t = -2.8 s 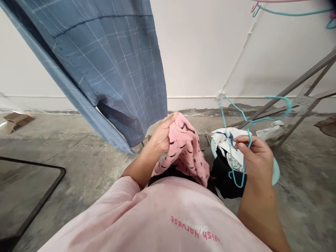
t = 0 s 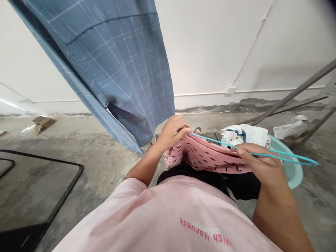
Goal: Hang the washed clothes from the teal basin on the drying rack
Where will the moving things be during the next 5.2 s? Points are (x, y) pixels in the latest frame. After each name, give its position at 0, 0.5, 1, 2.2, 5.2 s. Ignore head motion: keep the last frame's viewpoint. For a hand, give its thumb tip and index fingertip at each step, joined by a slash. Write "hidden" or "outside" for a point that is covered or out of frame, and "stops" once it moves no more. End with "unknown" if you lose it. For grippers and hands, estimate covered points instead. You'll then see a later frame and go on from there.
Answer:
pink sweater with black dashes: (205, 154) (211, 146) (211, 158) (216, 143) (174, 62)
teal clothes hanger: (247, 152) (264, 149) (244, 151) (241, 103) hidden
left hand: (191, 127)/(188, 129) (180, 124)/(182, 123) (195, 138)/(197, 131) (221, 151)/(231, 146) (193, 145)/(196, 147)
right hand: (234, 149)/(231, 152) (254, 145)/(254, 148) (236, 149)/(234, 153) (228, 161)/(228, 158) (211, 161)/(208, 159)

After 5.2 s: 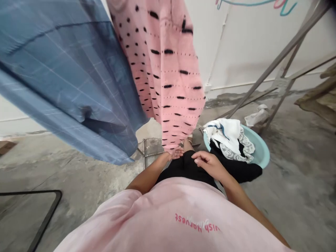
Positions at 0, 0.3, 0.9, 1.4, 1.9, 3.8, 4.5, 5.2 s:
white top with blue trim: (222, 132) (222, 132) (221, 132) (221, 133) (221, 133) (216, 141) (214, 136) (215, 154)
left hand: (180, 146)/(182, 148) (178, 147)/(181, 149) (177, 153)/(179, 154) (178, 163)/(179, 163) (178, 161)/(179, 162) (190, 143)/(191, 142) (176, 138)/(174, 130) (187, 157)/(192, 148)
right hand: (195, 160)/(193, 159) (223, 143)/(224, 139) (227, 151)/(233, 147) (226, 153)/(229, 149) (226, 152)/(231, 149) (230, 128)/(226, 124) (241, 133)/(236, 126) (251, 145)/(242, 150)

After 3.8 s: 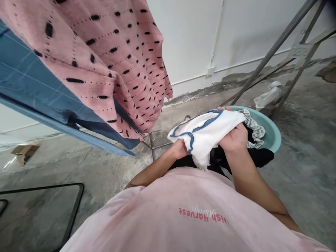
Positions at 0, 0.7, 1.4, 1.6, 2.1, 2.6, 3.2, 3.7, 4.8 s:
white top with blue trim: (207, 132) (209, 126) (215, 146) (215, 153) (212, 138) (223, 150) (219, 151) (221, 150) (219, 148)
left hand: (190, 133)/(192, 132) (175, 129)/(173, 121) (186, 148)/(192, 138) (197, 144)/(203, 131) (161, 130)/(166, 125) (184, 153)/(189, 156) (196, 170)/(193, 167) (195, 166)/(194, 164) (195, 166)/(193, 166)
right hand: (233, 113)/(227, 109) (245, 117)/(239, 110) (255, 131)/(245, 137) (267, 143)/(244, 150) (257, 124)/(250, 127) (267, 137)/(258, 140) (262, 135)/(257, 135) (266, 136)/(260, 135) (257, 135)/(254, 136)

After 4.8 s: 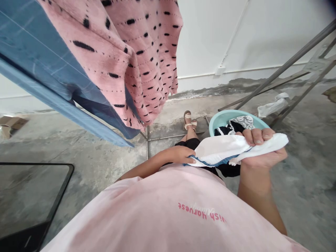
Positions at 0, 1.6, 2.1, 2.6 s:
white top with blue trim: (228, 149) (181, 155) (182, 155) (178, 152)
left hand: (196, 163)/(193, 162) (188, 143)/(188, 142) (188, 144)/(187, 143) (185, 139)/(184, 136)

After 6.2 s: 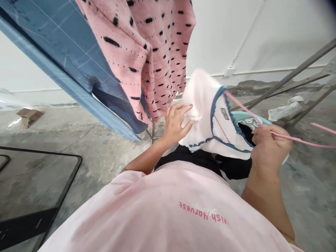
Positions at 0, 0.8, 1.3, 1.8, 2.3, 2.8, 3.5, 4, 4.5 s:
white top with blue trim: (213, 119) (262, 120) (254, 117) (240, 129) (239, 140) (240, 140) (242, 146) (268, 140) (217, 129)
pink clothes hanger: (260, 125) (290, 128) (285, 128) (282, 125) (287, 129) (295, 132) (291, 132) (275, 115) (234, 107)
left hand: (194, 121)/(191, 107) (216, 164)/(212, 161) (201, 124)/(199, 129) (196, 120)/(197, 118) (198, 139)/(196, 139) (172, 112)/(173, 115) (204, 135)/(204, 132) (208, 138)/(203, 143) (207, 135)/(209, 135)
right hand: (259, 126)/(256, 133) (281, 127)/(273, 136) (272, 127)/(274, 132) (260, 124)/(266, 127) (279, 122)/(282, 126) (298, 128)/(309, 134) (289, 122)/(292, 129) (239, 118)/(249, 112) (234, 120)/(230, 112)

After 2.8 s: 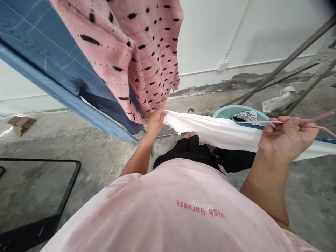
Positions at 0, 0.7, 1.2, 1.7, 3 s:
white top with blue trim: (234, 134) (236, 140) (260, 133) (211, 124) (215, 135)
pink clothes hanger: (286, 122) (282, 123) (265, 107) (226, 102) hidden
left hand: (166, 111)/(167, 114) (198, 131)/(198, 128) (202, 134)/(198, 140) (201, 131)/(203, 132) (186, 123)/(188, 120)
right hand: (289, 119)/(300, 123) (279, 113)/(283, 120) (230, 112)/(241, 106) (227, 115)/(223, 107) unknown

